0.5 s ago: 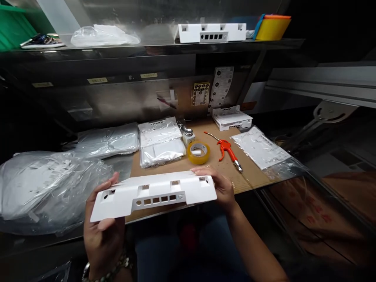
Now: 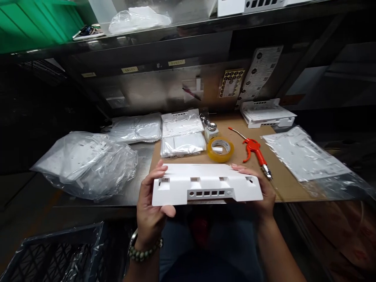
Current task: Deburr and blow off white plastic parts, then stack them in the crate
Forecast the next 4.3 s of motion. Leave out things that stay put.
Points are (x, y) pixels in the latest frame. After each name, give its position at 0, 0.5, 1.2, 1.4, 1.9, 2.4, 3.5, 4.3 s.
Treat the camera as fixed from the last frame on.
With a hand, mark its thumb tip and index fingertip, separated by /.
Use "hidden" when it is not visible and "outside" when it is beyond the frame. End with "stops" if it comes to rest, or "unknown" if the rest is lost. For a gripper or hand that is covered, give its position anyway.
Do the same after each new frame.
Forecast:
white plastic router cover: (207, 183) (194, 181) (191, 186) (188, 187) (183, 187) (184, 190) (158, 175) (166, 165)
small white wiping pad: (218, 149) (218, 149) (218, 149) (218, 149) (218, 149) (218, 149) hidden (211, 126)
left hand: (172, 213)/(162, 173) (138, 176)/(159, 171) (135, 185)/(152, 167) (133, 188)/(152, 172) (142, 177)/(149, 173) (142, 202)/(146, 195) (132, 193)/(133, 166) (145, 171)/(153, 159)

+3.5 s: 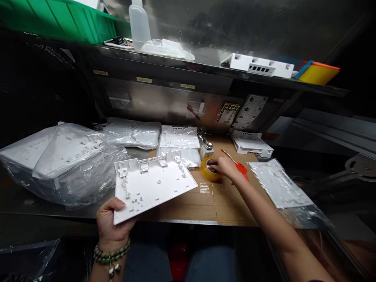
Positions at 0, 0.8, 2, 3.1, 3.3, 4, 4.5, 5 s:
white plastic router cover: (153, 185) (163, 176) (174, 185) (156, 190) (155, 191) (163, 194) (171, 197) (179, 206)
small white wiping pad: hidden (208, 145) (162, 231) (217, 195) (212, 196) (213, 171) (216, 164) (183, 176)
left hand: (122, 202)/(127, 171) (142, 178)/(149, 167) (160, 193)/(163, 169) (127, 202)/(126, 173) (124, 203)/(118, 178) unknown
right hand: (212, 166)/(210, 165) (212, 144)/(210, 145) (171, 232)/(167, 230) (225, 197)/(222, 193) (215, 199)/(213, 194) (216, 173)/(213, 169) (216, 168)/(216, 165) (187, 181)/(184, 176)

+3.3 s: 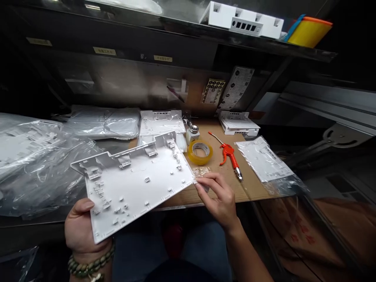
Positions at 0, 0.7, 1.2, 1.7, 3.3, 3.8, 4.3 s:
white plastic router cover: (137, 183) (144, 186) (151, 188) (159, 197) hidden (95, 262) (85, 260)
red air blow gun: (230, 154) (230, 154) (230, 154) (230, 154) (258, 162) (175, 261) (180, 249)
small white wiping pad: (195, 181) (194, 154) (198, 146) (155, 164) (202, 152) stops
right hand: (200, 182)/(197, 178) (198, 156)/(195, 152) (198, 150)/(198, 147) (161, 169)/(154, 164) (255, 161)/(239, 157) outside/(177, 269) (174, 269)/(180, 258)

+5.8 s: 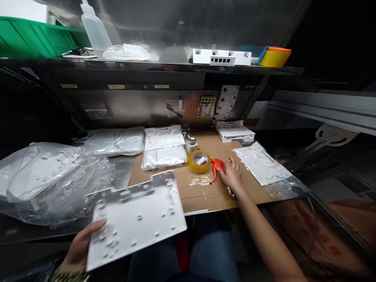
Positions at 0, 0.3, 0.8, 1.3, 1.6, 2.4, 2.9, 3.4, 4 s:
white plastic router cover: (137, 219) (184, 198) (220, 181) (223, 187) (212, 193) (216, 195) (167, 193) (174, 170) (180, 164)
clear plastic bag: (164, 157) (164, 157) (164, 157) (167, 157) (169, 156) (165, 158) (176, 156) (170, 157) (162, 157)
left hand: (118, 215)/(125, 205) (165, 186)/(169, 189) (166, 162)/(167, 160) (165, 156)/(159, 153) (170, 162)/(167, 155) (162, 151)/(155, 147) (173, 157)/(168, 153) (159, 150)/(165, 142) (163, 133)/(173, 126)
right hand: (219, 167)/(221, 161) (218, 185)/(206, 185) (251, 184)/(240, 180) (249, 189)/(239, 185) (240, 188)/(230, 185) (242, 192)/(234, 188) (202, 173)/(196, 173) (204, 164)/(197, 161) (188, 181)/(194, 164)

